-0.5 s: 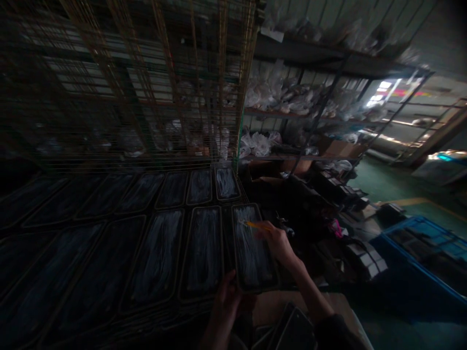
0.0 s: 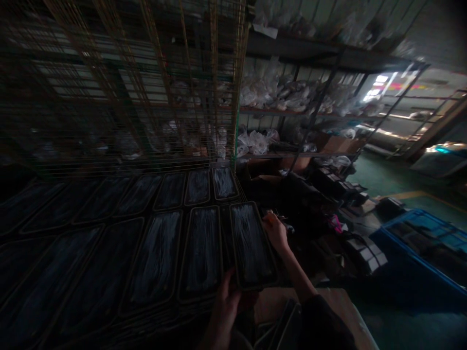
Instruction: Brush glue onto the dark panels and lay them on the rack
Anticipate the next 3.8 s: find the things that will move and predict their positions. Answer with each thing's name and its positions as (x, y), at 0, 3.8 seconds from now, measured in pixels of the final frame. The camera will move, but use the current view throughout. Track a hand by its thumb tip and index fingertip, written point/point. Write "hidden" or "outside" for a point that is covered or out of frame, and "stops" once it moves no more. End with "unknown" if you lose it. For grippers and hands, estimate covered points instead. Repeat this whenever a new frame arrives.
yellow-handled glue brush: (267, 217) outside
left hand: (244, 283)/(236, 267) outside

